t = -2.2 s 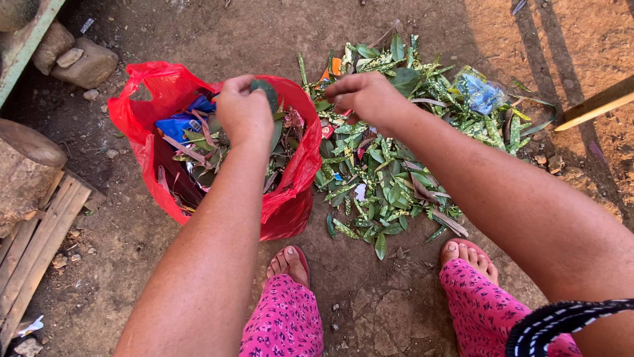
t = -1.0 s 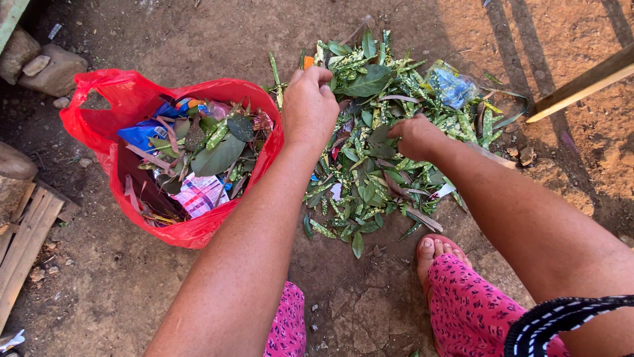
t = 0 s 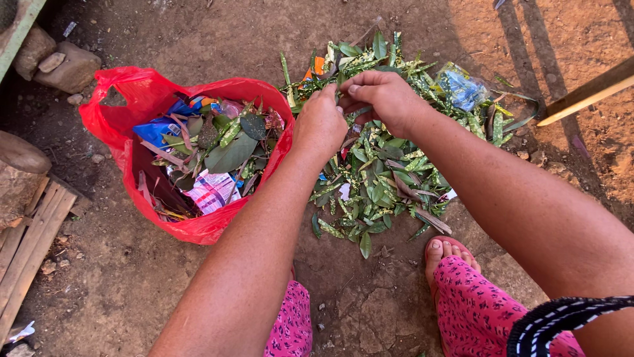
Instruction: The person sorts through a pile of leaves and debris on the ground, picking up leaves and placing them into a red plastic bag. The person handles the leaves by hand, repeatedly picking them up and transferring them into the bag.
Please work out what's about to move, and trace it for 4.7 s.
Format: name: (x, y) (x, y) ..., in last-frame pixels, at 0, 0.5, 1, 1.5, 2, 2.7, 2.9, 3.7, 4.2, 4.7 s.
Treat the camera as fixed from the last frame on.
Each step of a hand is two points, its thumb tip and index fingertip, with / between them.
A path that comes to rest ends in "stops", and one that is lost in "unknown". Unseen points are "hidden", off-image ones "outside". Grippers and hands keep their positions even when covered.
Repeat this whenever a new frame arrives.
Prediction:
oval grey-green leaf: (342, 97) (243, 85) (255, 175) (251, 156) stops
oblong brown leaf: hidden hidden hidden hidden hidden (400, 186) (397, 168) (240, 129) (239, 124) (239, 124)
left hand: (338, 108)/(333, 84) (254, 88)/(238, 67) (260, 167)/(257, 155) (210, 112)/(211, 108) (339, 119)/(340, 115) (393, 189)/(394, 175) (390, 167)/(390, 156) (244, 131)/(232, 114) (345, 189)/(344, 169) (349, 175)/(349, 157)
right hand: (353, 90)/(345, 92) (393, 162)/(377, 155) (382, 141)/(380, 142) (250, 108)/(238, 97) (368, 126)/(364, 120) (380, 135)/(373, 133) (363, 122)/(357, 118) (338, 125)/(331, 118) (353, 125)/(348, 121) (354, 130)/(349, 129)

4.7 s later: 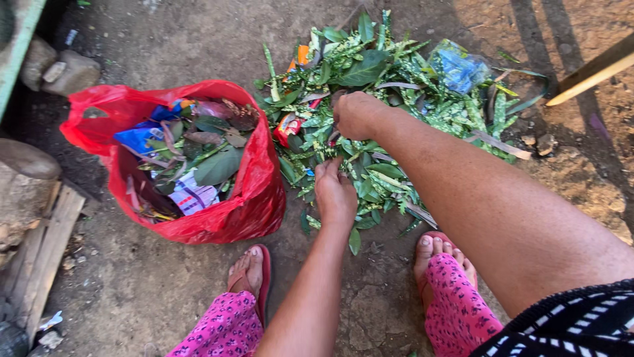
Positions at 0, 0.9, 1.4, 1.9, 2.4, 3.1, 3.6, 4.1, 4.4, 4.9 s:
small speckled green leaf: hidden hidden (347, 144) (298, 138) (219, 158) (229, 145) (229, 145) (229, 145) (229, 145) hidden
smooth light green leaf: hidden hidden hidden hidden hidden hidden hidden (357, 162) (319, 135) (207, 127)
left hand: (339, 176)/(339, 157) (335, 169)/(337, 148) (348, 175)/(347, 154) (301, 154)/(294, 139) (213, 168)/(199, 154) (358, 187)/(351, 182) (357, 182)/(349, 177) (344, 158)/(340, 156) (327, 168)/(321, 162) (363, 202)/(356, 198)
right hand: (344, 127)/(340, 126) (354, 125)/(351, 126) (355, 128)/(348, 127) (288, 130)/(283, 126) (274, 113)/(270, 113) (337, 119)/(333, 121) (352, 139)/(350, 143) (366, 160)/(351, 152) (324, 139)/(327, 133) (224, 135)/(210, 123)

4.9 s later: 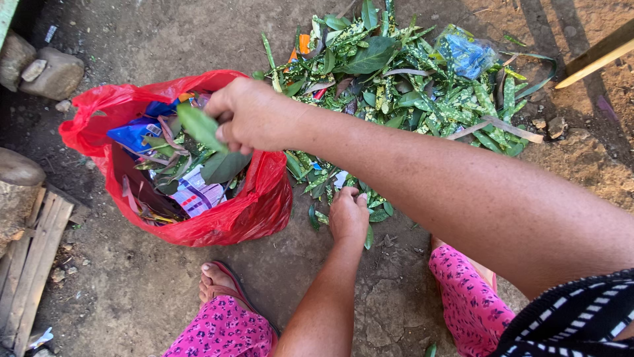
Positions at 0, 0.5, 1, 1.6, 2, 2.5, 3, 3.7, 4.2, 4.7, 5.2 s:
smooth light green leaf: (201, 127) (225, 144) hidden hidden hidden hidden hidden hidden hidden hidden hidden
broad dark spotted leaf: hidden hidden (320, 138) (229, 104) (179, 155) (231, 188) (202, 177) stops
small olive leaf: hidden hidden hidden hidden hidden (353, 127) (205, 98) hidden hidden hidden hidden
narrow yellow-speckled leaf: hidden hidden hidden hidden hidden hidden hidden hidden hidden (317, 114) (162, 127)
left hand: (363, 197)/(355, 193) (349, 185)/(344, 184) (306, 117)/(299, 116) (236, 88)/(236, 82) (188, 133)/(188, 122) (238, 173)/(241, 167) (190, 126)/(187, 131) (266, 119)/(250, 93) (297, 143)/(284, 102) (300, 174)/(297, 124) (287, 168)/(288, 129)
right hand: (221, 134)/(205, 121) (295, 116)/(283, 108) (334, 153)/(327, 145) (279, 138)/(284, 135) (367, 142)/(353, 138) (364, 137)/(361, 134) (233, 120)/(222, 118) (353, 129)/(344, 129) (371, 156)/(375, 155) (346, 105)/(332, 100) (215, 99)/(189, 85)

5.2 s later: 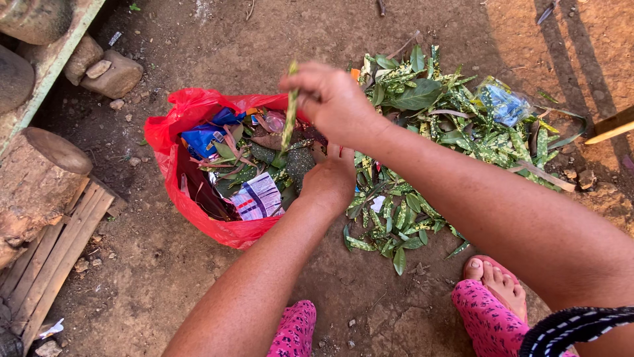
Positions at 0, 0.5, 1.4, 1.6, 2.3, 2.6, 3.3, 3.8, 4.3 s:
narrow yellow-speckled leaf: (289, 114) (304, 114) (303, 132) (303, 132) (303, 132) (303, 132) hidden hidden hidden
long dark green leaf: hidden hidden (387, 142) (332, 114) (258, 121) (238, 127) hidden hidden hidden
slender light green leaf: hidden hidden (376, 116) (326, 77) (291, 83) (288, 102) hidden hidden hidden
thin green leaf: hidden hidden hidden hidden hidden hidden hidden (388, 136) (311, 83)
left hand: (339, 175)/(342, 140) (327, 156)/(323, 119) (284, 147)/(282, 144) (287, 136)/(283, 140) (257, 134)/(246, 114) (244, 134)/(233, 116) (339, 106)/(337, 93) (362, 127)/(359, 118) (320, 100)/(327, 102)
right hand: (300, 103)/(281, 88) (387, 117)/(380, 112) (387, 128)/(383, 123) (342, 99)/(337, 94) (305, 100)/(298, 94) (316, 125)/(301, 123) (417, 177)/(406, 178) (406, 152)/(395, 147) (330, 122)/(327, 114)

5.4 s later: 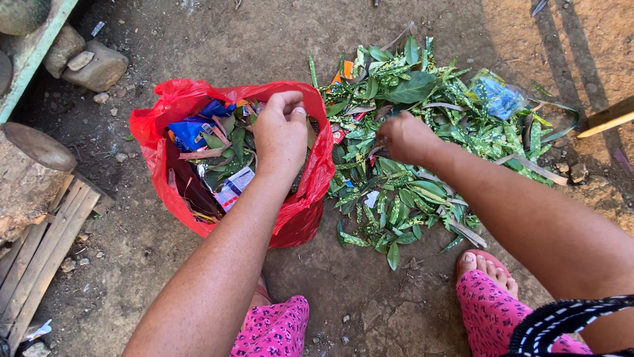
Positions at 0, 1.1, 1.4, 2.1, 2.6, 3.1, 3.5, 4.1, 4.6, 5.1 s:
small dark green leaf: hidden hidden hidden hidden (361, 145) (343, 128) (378, 169) hidden hidden hidden
left hand: (301, 109)/(299, 96) (245, 122)/(242, 114) (253, 126)/(239, 111) (273, 126)/(269, 114) (289, 145)/(282, 131) (330, 140)/(316, 117) (343, 147)/(307, 127) (408, 119)/(370, 108) (376, 119)/(373, 119) (387, 111)/(387, 118)
right hand: (389, 141)/(377, 137) (360, 125)/(353, 122) (369, 169)/(351, 161) (372, 150)/(346, 137) (367, 170)/(356, 151) (363, 129)/(346, 111) (390, 190)/(381, 147) (461, 126)/(448, 100) (431, 144)/(419, 128) (461, 196)/(423, 184)

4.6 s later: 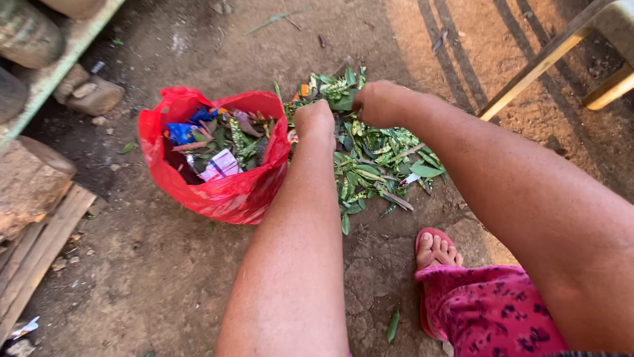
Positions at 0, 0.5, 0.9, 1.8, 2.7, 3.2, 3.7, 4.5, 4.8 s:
left hand: (325, 104)/(326, 108) (334, 103)/(337, 110) (344, 110)/(345, 110) (257, 130)/(259, 131) (342, 109)/(343, 106) (336, 112)/(341, 109) (315, 110)/(317, 104) (292, 108)/(294, 104) (322, 103)/(323, 101)
right hand: (365, 120)/(357, 113) (401, 171)/(375, 168) (387, 141)/(375, 140) (318, 103)/(314, 98) (398, 173)/(383, 169) (381, 143)/(368, 139) (322, 90)/(316, 83) (355, 135)/(349, 131) (414, 156)/(398, 160)

